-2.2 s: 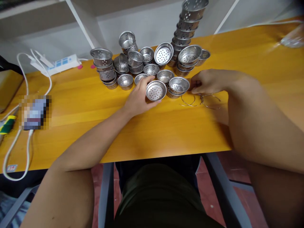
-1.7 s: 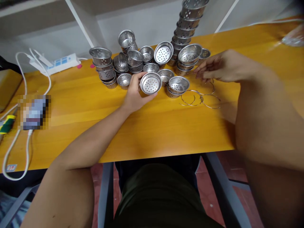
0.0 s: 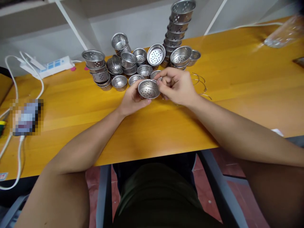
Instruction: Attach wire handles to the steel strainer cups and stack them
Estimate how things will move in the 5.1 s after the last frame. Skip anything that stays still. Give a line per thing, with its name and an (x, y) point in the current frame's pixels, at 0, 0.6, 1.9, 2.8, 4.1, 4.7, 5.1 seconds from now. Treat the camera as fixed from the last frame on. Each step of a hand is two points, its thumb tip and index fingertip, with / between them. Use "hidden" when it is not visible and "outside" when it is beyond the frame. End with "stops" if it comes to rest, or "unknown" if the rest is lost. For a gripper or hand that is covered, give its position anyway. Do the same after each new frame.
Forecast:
curved wire handle: (161, 82) (158, 79) (158, 83) (159, 82) (148, 93) (148, 93) (154, 82)
left hand: (148, 106)/(149, 82) (149, 101)/(144, 77) (151, 107)/(150, 81) (152, 103)/(147, 77) (156, 106)/(151, 81) (156, 105)/(150, 81) (154, 98)/(146, 75)
right hand: (148, 86)/(155, 83) (149, 83)/(153, 80) (149, 86)/(153, 86) (150, 94)/(151, 82) (147, 100)/(154, 95) (148, 98)/(152, 94) (151, 90)/(152, 83)

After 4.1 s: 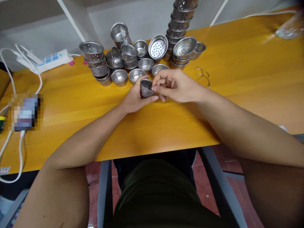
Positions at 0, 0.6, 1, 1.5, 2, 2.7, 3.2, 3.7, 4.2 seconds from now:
perforated steel strainer cup: (147, 89) (147, 88) (145, 83) (144, 82) (175, 61) (202, 43) stops
perforated steel strainer cup: hidden hidden hidden hidden (172, 91) (172, 91) (172, 91) (172, 91) (159, 93)
perforated steel strainer cup: hidden hidden hidden hidden (175, 81) (175, 81) (175, 81) (175, 81) (163, 86)
curved wire handle: (149, 88) (148, 88) (155, 76) hidden hidden hidden hidden hidden hidden
left hand: (157, 102)/(152, 76) (157, 101)/(151, 76) (154, 94)/(147, 69) (151, 95)/(146, 69) (150, 93)/(146, 70) (152, 92)/(149, 77) (151, 93)/(149, 77) (153, 92)/(150, 78) (154, 98)/(151, 78)
right hand: (147, 95)/(154, 90) (148, 93)/(153, 90) (152, 85)/(153, 78) (149, 96)/(146, 88) unknown

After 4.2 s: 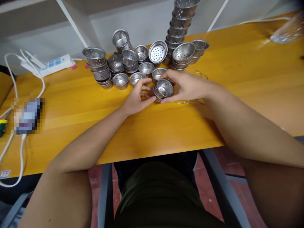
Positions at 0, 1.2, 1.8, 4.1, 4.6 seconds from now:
perforated steel strainer cup: (160, 96) (149, 95) (149, 97) (147, 85) (147, 86)
perforated steel strainer cup: (164, 89) (157, 90) (157, 91) (166, 95) (166, 95)
curved wire handle: hidden hidden hidden (188, 96) (199, 89)
left hand: (155, 101)/(152, 81) (158, 108)/(155, 89) (159, 111)/(158, 94) (156, 99)/(148, 76) (156, 98)/(151, 79)
right hand: (159, 104)/(157, 84) (149, 99)/(146, 83) (151, 100)/(144, 85) (188, 89)/(190, 90) (182, 78)/(182, 75)

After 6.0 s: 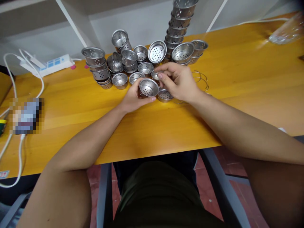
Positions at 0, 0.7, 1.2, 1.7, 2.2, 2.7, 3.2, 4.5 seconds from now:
curved wire handle: (158, 76) (157, 78) (154, 81) (150, 90) (154, 94) (152, 96) stops
left hand: (154, 103)/(150, 80) (156, 104)/(152, 82) (158, 110)/(155, 81) (159, 107)/(155, 86) (157, 113)/(155, 85) (156, 108)/(155, 89) (155, 106)/(153, 88) (155, 107)/(153, 87)
right hand: (153, 77)/(154, 75) (150, 78)/(151, 75) (147, 82)/(148, 81) (145, 87)/(149, 93) (153, 100)/(155, 92) stops

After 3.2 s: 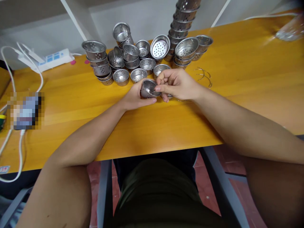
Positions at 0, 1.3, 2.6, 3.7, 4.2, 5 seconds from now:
perforated steel strainer cup: (150, 89) (150, 88) (147, 83) (213, 53) (214, 54) (216, 56)
perforated steel strainer cup: (166, 93) (166, 93) (166, 93) (166, 93) (166, 93) (157, 92)
left hand: (156, 104)/(155, 85) (156, 104)/(155, 84) (155, 95)/(152, 74) (156, 94)/(152, 81) (157, 101)/(159, 84) (157, 108)/(160, 82)
right hand: (155, 94)/(158, 88) (154, 95)/(158, 88) (155, 94)/(156, 88) (211, 55)/(215, 51) (186, 70)/(187, 71) (161, 85)/(171, 84)

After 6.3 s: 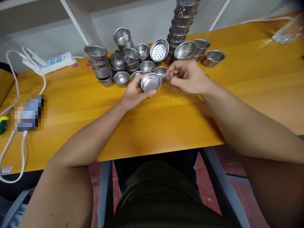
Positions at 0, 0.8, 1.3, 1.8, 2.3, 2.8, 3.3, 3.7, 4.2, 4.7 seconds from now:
perforated steel strainer cup: (151, 83) (149, 78) (150, 79) (147, 82) (150, 84) (151, 86) (149, 87) (149, 92) stops
curved wire handle: (175, 92) (161, 75) (160, 70) (160, 77) (161, 77) (159, 79) (158, 89) (153, 95) (156, 96) (156, 97)
left hand: (154, 94)/(152, 75) (154, 92)/(147, 65) (152, 93)/(146, 69) (152, 99)/(149, 71) (154, 98)/(151, 75) (155, 102)/(152, 73) (156, 103)/(152, 75) (157, 110)/(156, 84) (157, 107)/(156, 86) (157, 109)/(155, 87)
right hand: (157, 82)/(165, 79) (148, 85)/(150, 74) (156, 74)/(155, 74) (150, 81)/(153, 80) (152, 80)/(155, 78) (151, 81)/(152, 77) (152, 95)/(150, 90) (157, 101)/(157, 95) (158, 94)/(154, 90) (160, 95)/(155, 87)

